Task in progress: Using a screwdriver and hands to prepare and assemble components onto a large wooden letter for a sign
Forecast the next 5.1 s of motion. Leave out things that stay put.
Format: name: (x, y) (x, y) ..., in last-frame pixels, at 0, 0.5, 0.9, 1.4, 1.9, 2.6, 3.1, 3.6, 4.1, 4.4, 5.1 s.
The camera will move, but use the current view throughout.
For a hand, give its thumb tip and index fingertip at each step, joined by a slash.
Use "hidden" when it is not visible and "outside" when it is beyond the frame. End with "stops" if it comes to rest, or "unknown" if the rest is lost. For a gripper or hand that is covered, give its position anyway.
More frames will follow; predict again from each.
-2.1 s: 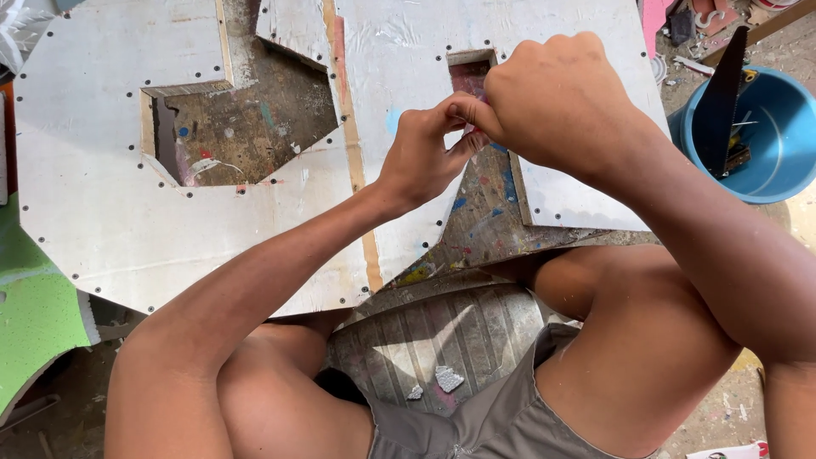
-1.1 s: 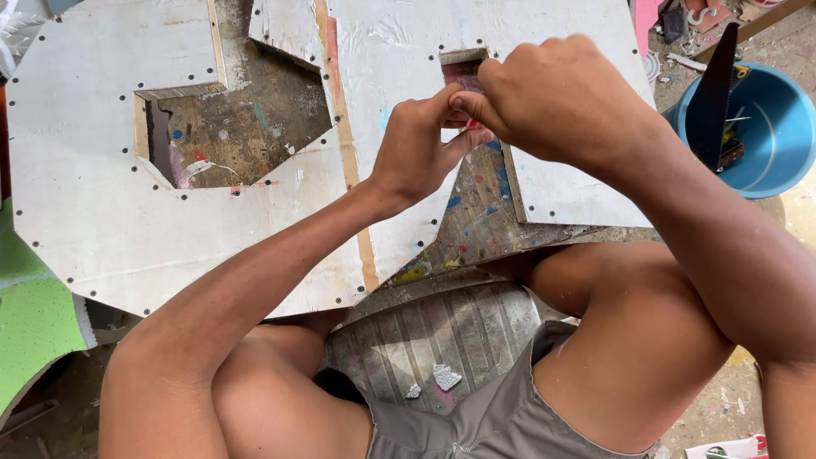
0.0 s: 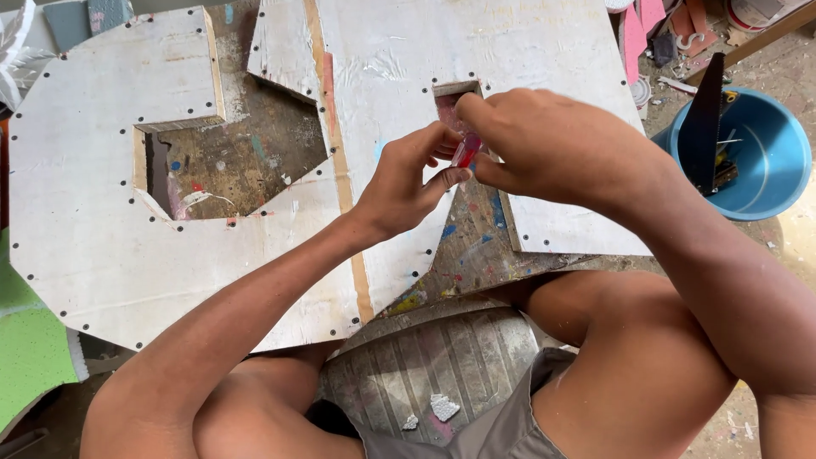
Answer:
red-handled screwdriver: (465, 153) (454, 154) (456, 158) (461, 156) (464, 152) (446, 162) (455, 168) (457, 156) (458, 155) (462, 153) (465, 151)
left hand: (466, 173)/(465, 155) (474, 167)/(474, 131) (463, 168)/(472, 149) (469, 164)/(450, 156) (453, 161)/(471, 136) (463, 165)/(437, 163) (460, 169)/(467, 168) (459, 161)/(466, 160) (460, 162)/(466, 159) (462, 162)/(483, 149) (458, 161)/(483, 157)
right hand: (484, 165)/(492, 138) (473, 140)/(483, 140) (472, 161)/(434, 151) (455, 132)/(488, 133) (480, 158)/(467, 149) (452, 136)/(477, 148) (467, 173)/(464, 167) (464, 166)/(463, 162) (466, 170)/(461, 162) (467, 164)/(473, 159) (459, 160)/(474, 151)

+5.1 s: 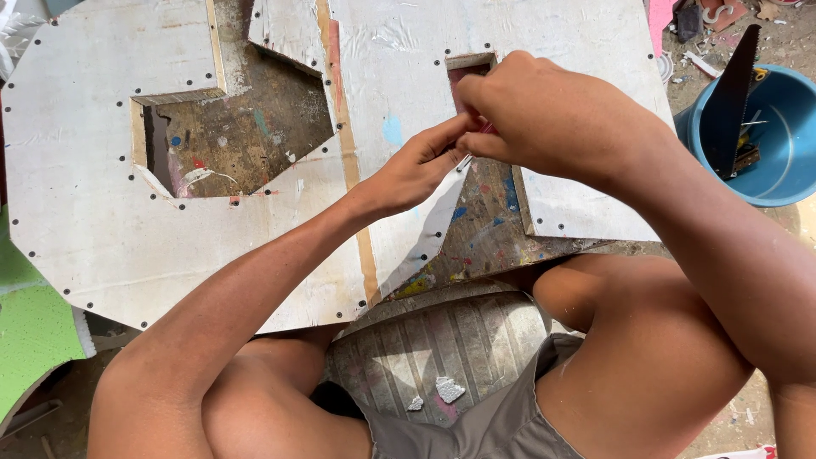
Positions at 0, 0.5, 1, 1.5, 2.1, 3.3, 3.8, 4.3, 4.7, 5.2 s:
red-handled screwdriver: (482, 129) (473, 126) (485, 123) (478, 132) (474, 149) (470, 136) (478, 133) (471, 120) (472, 140) (472, 132)
left hand: (474, 139)/(500, 136) (470, 141)/(494, 116) (477, 150)/(483, 129) (489, 145)/(475, 127) (480, 159)/(484, 132) (493, 145)/(471, 135) (479, 146)/(495, 131) (494, 148)/(481, 126) (479, 143)/(485, 133) (497, 151)/(482, 120)
right hand: (475, 138)/(491, 129) (467, 121)/(522, 131) (467, 132)/(522, 119) (482, 115)/(520, 116) (492, 149)/(466, 165) (459, 119)/(477, 88) (490, 150)/(487, 138) (468, 122)/(491, 120) (477, 146)/(500, 154) (480, 114)/(490, 122)

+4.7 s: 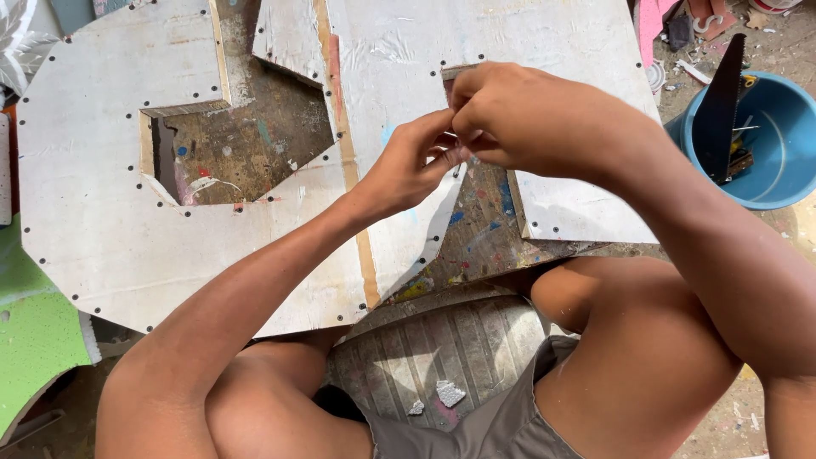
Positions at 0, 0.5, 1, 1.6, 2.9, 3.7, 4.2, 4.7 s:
red-handled screwdriver: (464, 147) (464, 138) (470, 123) (461, 140) (455, 149) (507, 269) (478, 292) (484, 280)
left hand: (471, 149)/(477, 140) (489, 156)/(473, 127) (484, 163)/(446, 150) (477, 160)/(472, 140) (472, 189)/(461, 137) (306, 156)/(295, 177) (308, 154)/(313, 152) (331, 129)/(339, 141)
right hand: (469, 152)/(491, 159) (471, 122)/(481, 129) (454, 139)/(482, 109) (451, 172)/(453, 140) (458, 148)/(438, 149) (539, 280)/(547, 280) (507, 300)/(517, 300) (519, 295)/(528, 292)

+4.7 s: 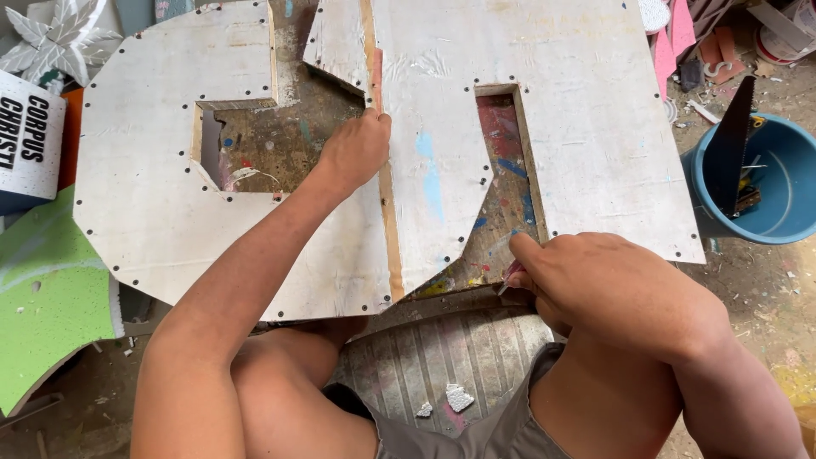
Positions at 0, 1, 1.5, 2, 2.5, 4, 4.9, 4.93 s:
red-handled screwdriver: (513, 272) (512, 271) (513, 269) (518, 266) (532, 256) (490, 228) (483, 221) (482, 221)
left hand: (368, 133)/(374, 144) (355, 128)/(353, 147) stops
right hand: (545, 287)/(554, 284) (532, 282)/(551, 281) (543, 283)/(556, 279) (549, 284)/(562, 276) (565, 284)/(579, 272) (492, 244)/(518, 242) (476, 229)/(483, 221) (477, 231)/(480, 222)

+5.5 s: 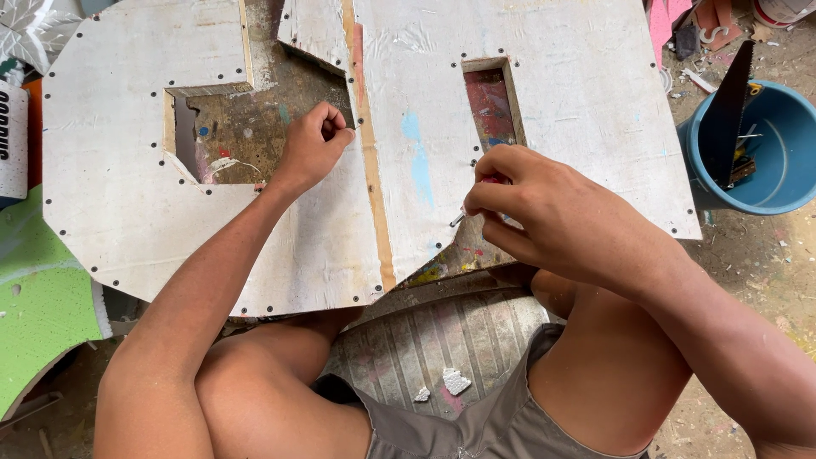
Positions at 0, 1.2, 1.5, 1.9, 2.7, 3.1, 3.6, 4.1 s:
red-handled screwdriver: (477, 200) (501, 189) (541, 165) (548, 149) (559, 151) (577, 167) (614, 173) (572, 141)
left hand: (347, 132)/(340, 134) (448, 230)/(447, 221) (452, 220)/(448, 219) (454, 218)/(440, 224) (456, 227)/(437, 225) stops
right hand: (480, 218)/(476, 213) (521, 198)/(502, 171) (568, 169)/(551, 151) (548, 151)/(554, 140) (564, 125)/(572, 126) (581, 133)/(592, 141) (618, 146)/(631, 150) (594, 135)/(598, 123)

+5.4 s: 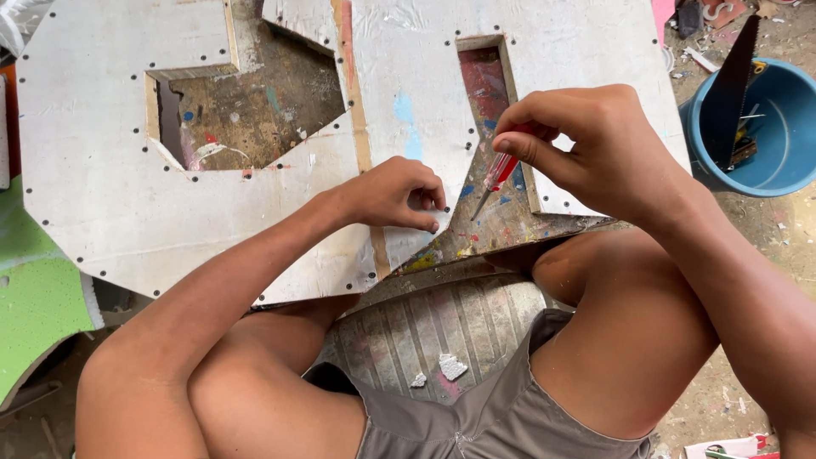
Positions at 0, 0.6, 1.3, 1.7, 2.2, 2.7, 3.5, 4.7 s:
red-handled screwdriver: (500, 170) (474, 168) (408, 235) (378, 265) (373, 269) (374, 267) (368, 264) (379, 254)
left hand: (438, 229)/(437, 215) (434, 221)/(418, 233) (379, 263)/(398, 262) (370, 273)/(386, 276) (370, 272)/(377, 277) (359, 271)/(384, 275) (364, 305)/(378, 294) (370, 312)/(407, 300)
right hand: (499, 142)/(502, 140) (477, 145)/(480, 137) (407, 230)/(410, 219) (364, 285)/(361, 266) (362, 291)/(352, 275) (354, 288)/(374, 268) (336, 267)/(397, 265) (348, 255)/(405, 256)

